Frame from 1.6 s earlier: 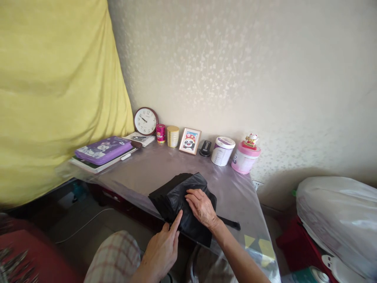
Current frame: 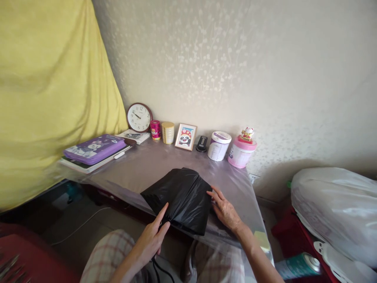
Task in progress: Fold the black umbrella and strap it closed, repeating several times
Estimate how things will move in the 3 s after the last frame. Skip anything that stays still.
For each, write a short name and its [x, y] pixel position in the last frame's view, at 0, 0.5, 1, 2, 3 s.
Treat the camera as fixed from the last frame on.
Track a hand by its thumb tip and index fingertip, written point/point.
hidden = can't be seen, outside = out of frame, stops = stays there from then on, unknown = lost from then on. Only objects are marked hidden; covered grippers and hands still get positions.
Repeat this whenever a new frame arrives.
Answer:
black folding umbrella: [178, 198] [177, 196] [172, 194] [171, 197] [174, 196]
left hand: [169, 220]/[166, 205] [168, 217]/[163, 203] [168, 219]/[165, 203] [170, 229]/[167, 203] [171, 229]/[175, 209]
right hand: [217, 204]/[207, 193] [209, 201]/[201, 199] [196, 185]/[191, 183] [176, 185]/[175, 186] [197, 181]/[192, 178]

